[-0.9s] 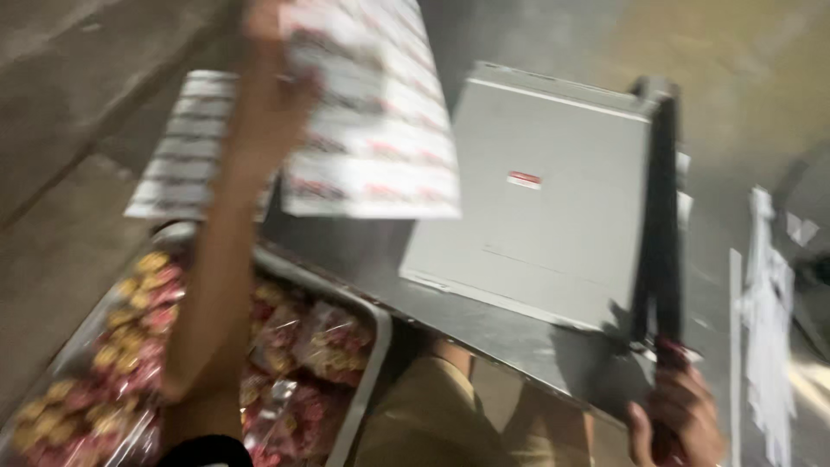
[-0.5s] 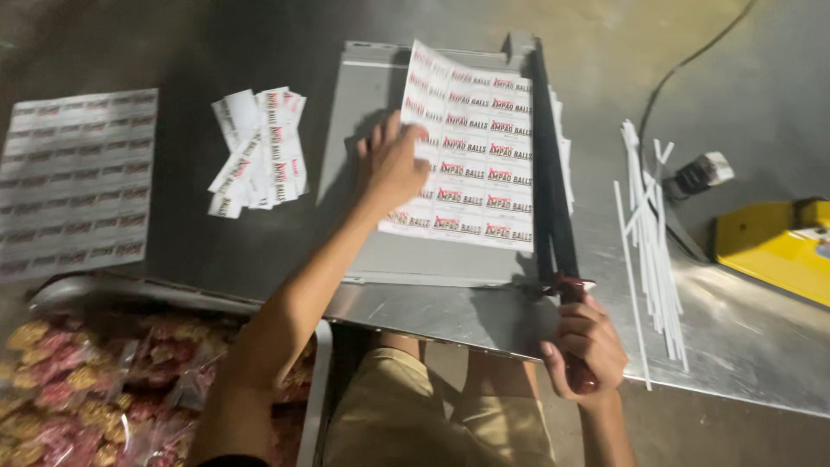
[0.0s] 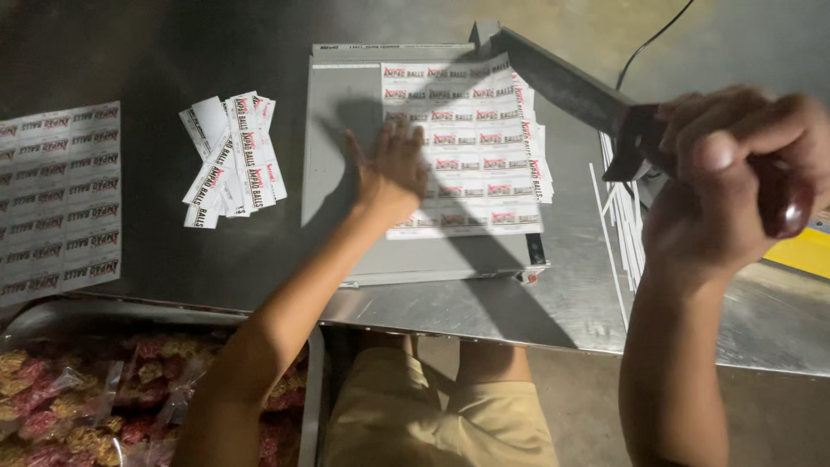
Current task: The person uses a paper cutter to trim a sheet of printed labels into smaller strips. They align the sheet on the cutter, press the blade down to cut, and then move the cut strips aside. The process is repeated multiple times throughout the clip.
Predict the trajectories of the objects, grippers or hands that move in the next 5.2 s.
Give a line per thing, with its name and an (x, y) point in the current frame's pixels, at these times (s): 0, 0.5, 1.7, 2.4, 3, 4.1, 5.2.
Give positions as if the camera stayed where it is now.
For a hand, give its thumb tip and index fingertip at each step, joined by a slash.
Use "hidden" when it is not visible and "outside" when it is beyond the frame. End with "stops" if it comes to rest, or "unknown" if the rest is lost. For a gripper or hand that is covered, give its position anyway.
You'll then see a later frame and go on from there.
printed label sheet: (460, 149) (463, 152) (485, 132) (484, 134) (481, 134) (481, 143) (482, 141)
paper cutter blade arm with red handle: (622, 123) (618, 123) (592, 146) (588, 151) (582, 170) (545, 195) (537, 205)
left hand: (419, 165)/(413, 126) (421, 173)/(418, 132) (455, 147)/(449, 110) (455, 148)/(447, 111) (453, 150)/(446, 111) stops
right hand: (695, 157)/(717, 180) (701, 144)/(713, 171) (669, 212)/(678, 221) (666, 218)/(676, 219) (626, 270)/(636, 265) (553, 318)/(565, 316) (536, 333)/(554, 327)

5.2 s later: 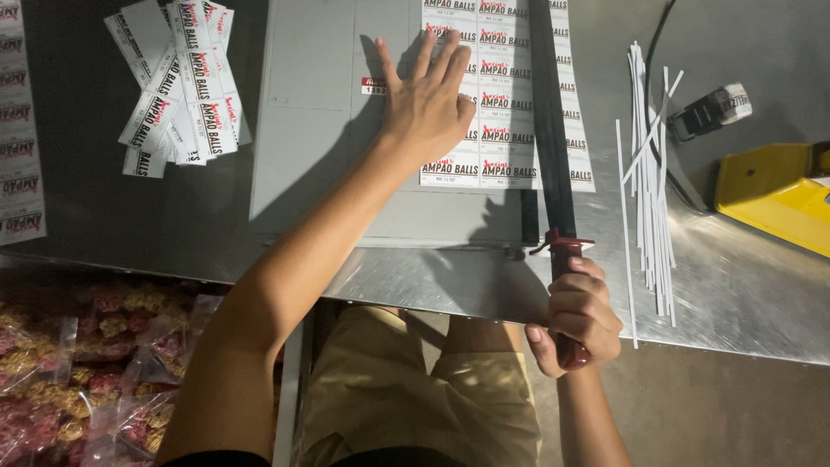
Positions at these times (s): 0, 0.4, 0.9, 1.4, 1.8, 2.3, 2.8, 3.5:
printed label sheet: (501, 86) (503, 87) (489, 89) (501, 83) (522, 125) (544, 161) (561, 67) (554, 61)
paper cutter blade arm with red handle: (555, 175) (555, 178) (559, 179) (690, 111) (712, 79) (711, 80) (691, 112) (663, 123)
single-column label strip: hidden hidden (577, 112) (577, 112) (590, 174) (605, 236) (631, 182) (631, 182)
left hand: (461, 100)/(460, 48) (464, 101)/(458, 46) (453, 91)/(444, 38) (468, 98)/(460, 44) (493, 130)/(498, 69) (518, 155)/(542, 92) (525, 82)/(513, 12) (521, 75)/(506, 8)
right hand: (530, 325)/(551, 319) (529, 322)/(548, 323) (535, 317)/(553, 325) (781, 206)/(780, 221) outside (828, 131)/outside (799, 182)/(826, 198) (739, 223)/(768, 238)

